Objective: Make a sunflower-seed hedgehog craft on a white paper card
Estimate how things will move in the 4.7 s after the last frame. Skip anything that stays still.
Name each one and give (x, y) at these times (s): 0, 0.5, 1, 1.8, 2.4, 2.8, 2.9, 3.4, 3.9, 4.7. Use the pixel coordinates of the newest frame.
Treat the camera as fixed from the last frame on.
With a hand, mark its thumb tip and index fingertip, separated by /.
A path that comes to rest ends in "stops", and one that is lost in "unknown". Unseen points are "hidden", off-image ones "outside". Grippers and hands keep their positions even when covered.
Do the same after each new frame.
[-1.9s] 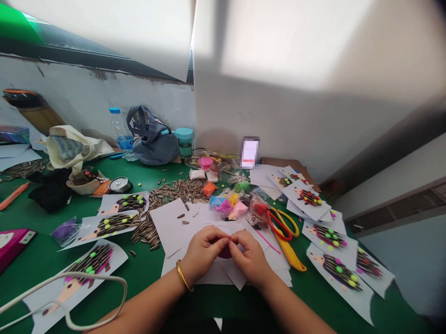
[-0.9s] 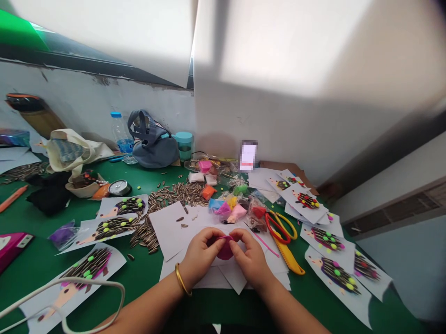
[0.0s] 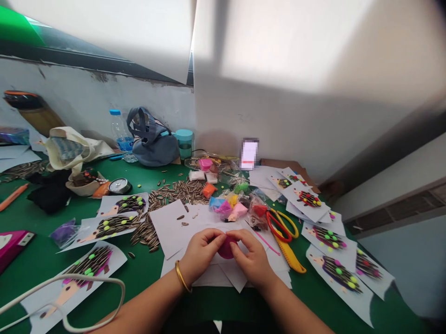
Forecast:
right hand: (232, 243)/(227, 233) (232, 244)/(229, 230) (231, 243)/(228, 245) (230, 243)/(228, 247) (228, 246)/(227, 249) (230, 243)/(228, 245) (227, 245)/(226, 243) (232, 243)/(229, 244) (230, 244)/(228, 244) (233, 245)/(224, 231)

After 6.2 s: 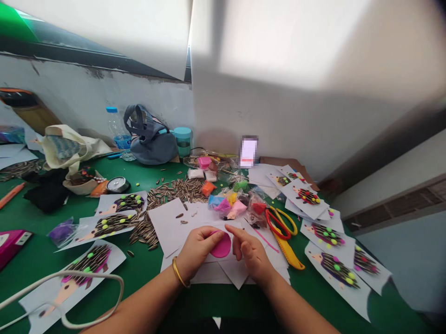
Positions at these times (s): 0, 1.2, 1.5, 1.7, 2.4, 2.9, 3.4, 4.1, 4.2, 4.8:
magenta clay disc: (222, 245) (223, 241) (223, 245) (223, 242) (224, 243) (223, 245) (221, 242) (227, 242) (227, 243) (235, 230)
left hand: (225, 232)/(226, 239) (225, 234)/(223, 229) (228, 237)/(229, 235) (226, 233)/(226, 234) (227, 234)/(227, 234) (229, 237)/(227, 235) (227, 234)/(227, 234) (226, 234)/(224, 237) (226, 233)/(225, 235) (210, 218)/(211, 214)
right hand: (242, 244)/(223, 229) (232, 240)/(225, 227) (232, 240)/(222, 231) (233, 240)/(224, 227) (232, 238)/(226, 229) (231, 240)/(224, 228) (228, 243)/(223, 229) (229, 240)/(226, 234) (229, 239)/(227, 234) (238, 228)/(238, 224)

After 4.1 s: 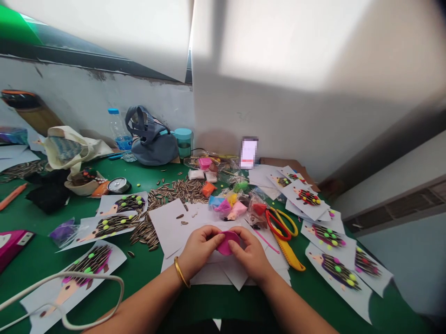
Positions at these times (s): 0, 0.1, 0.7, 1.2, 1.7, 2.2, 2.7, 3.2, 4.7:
magenta clay disc: (227, 243) (227, 244) (235, 230) (232, 231) (228, 234) (215, 237) (210, 236) (206, 232) (207, 238)
red and yellow scissors: (277, 220) (277, 220) (277, 220) (277, 220) (277, 220) (271, 215) (276, 217) (282, 235) (248, 267)
left hand: (227, 235)/(224, 237) (226, 234)/(225, 235) (211, 219)/(212, 215) (203, 222)/(204, 217) (209, 228)/(210, 223) (215, 232)/(216, 235) (212, 228)/(211, 231) (210, 226)/(208, 226) (214, 233)/(211, 235)
right hand: (229, 241)/(227, 235) (230, 239)/(228, 235) (238, 228)/(238, 225) (236, 229)/(235, 227) (233, 233)/(232, 232) (268, 218)/(264, 205) (283, 222)/(278, 207) (285, 242)/(269, 226) (241, 282)/(237, 253)

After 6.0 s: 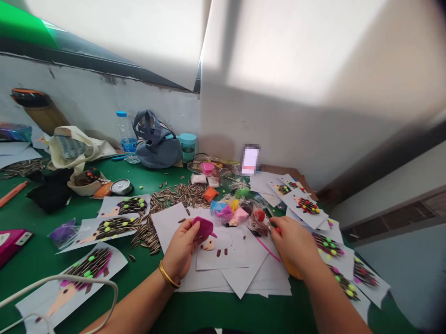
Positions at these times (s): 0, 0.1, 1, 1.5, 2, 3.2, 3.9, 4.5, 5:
magenta clay disc: (203, 228) (201, 226) (195, 223) (209, 226) (225, 235) (224, 241) stops
red and yellow scissors: (275, 224) (289, 239) stops
small magenta clay offcut: (213, 236) (212, 234) hidden hidden (206, 219) stops
left hand: (202, 221)/(202, 221) (200, 220)/(201, 220) (192, 217)/(193, 216) (206, 226)/(205, 223) (208, 236)/(215, 227) (214, 241)/(221, 238) (218, 248)/(221, 243) (222, 264)/(229, 235) (222, 264)/(227, 234)
right hand: (271, 229)/(268, 226) (249, 232)/(246, 231) (210, 224)/(207, 224) (222, 222)/(213, 223) (230, 234)/(227, 225) (230, 236)/(224, 230) (235, 236)/(225, 227) (243, 239)/(230, 221) (245, 250)/(229, 234)

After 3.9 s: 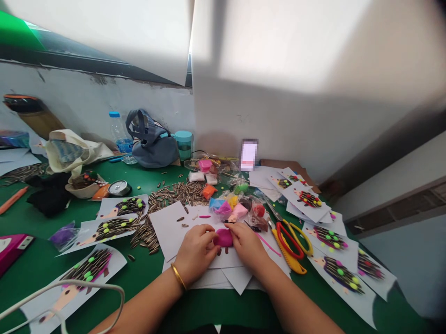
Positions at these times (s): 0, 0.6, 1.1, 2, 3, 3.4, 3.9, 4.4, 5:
left hand: (217, 246)/(220, 240) (221, 262)/(227, 232) (222, 261)/(226, 232) (222, 263)/(227, 237) (221, 263)/(226, 234) (219, 262)/(229, 234) (220, 263)/(229, 238) stops
right hand: (234, 233)/(223, 225) (242, 235)/(228, 218) (244, 247)/(228, 231) (240, 250)/(225, 236) (241, 246)/(230, 223) (242, 247)/(229, 225) (244, 247)/(230, 228) (247, 249)/(230, 233) (248, 252)/(232, 237)

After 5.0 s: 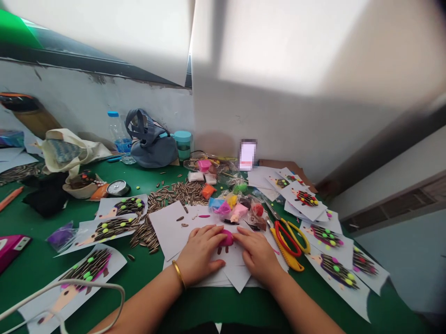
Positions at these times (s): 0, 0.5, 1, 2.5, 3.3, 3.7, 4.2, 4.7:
left hand: (221, 263)/(229, 237) (222, 263)/(226, 231) (221, 263)/(226, 229) (220, 260)/(224, 225) stops
right hand: (247, 250)/(232, 236) (247, 251)/(232, 240) (246, 256)/(228, 242) (243, 245)/(231, 227) (237, 257)/(221, 242) (235, 259)/(218, 240) (241, 244)/(230, 225) (241, 238)/(229, 227)

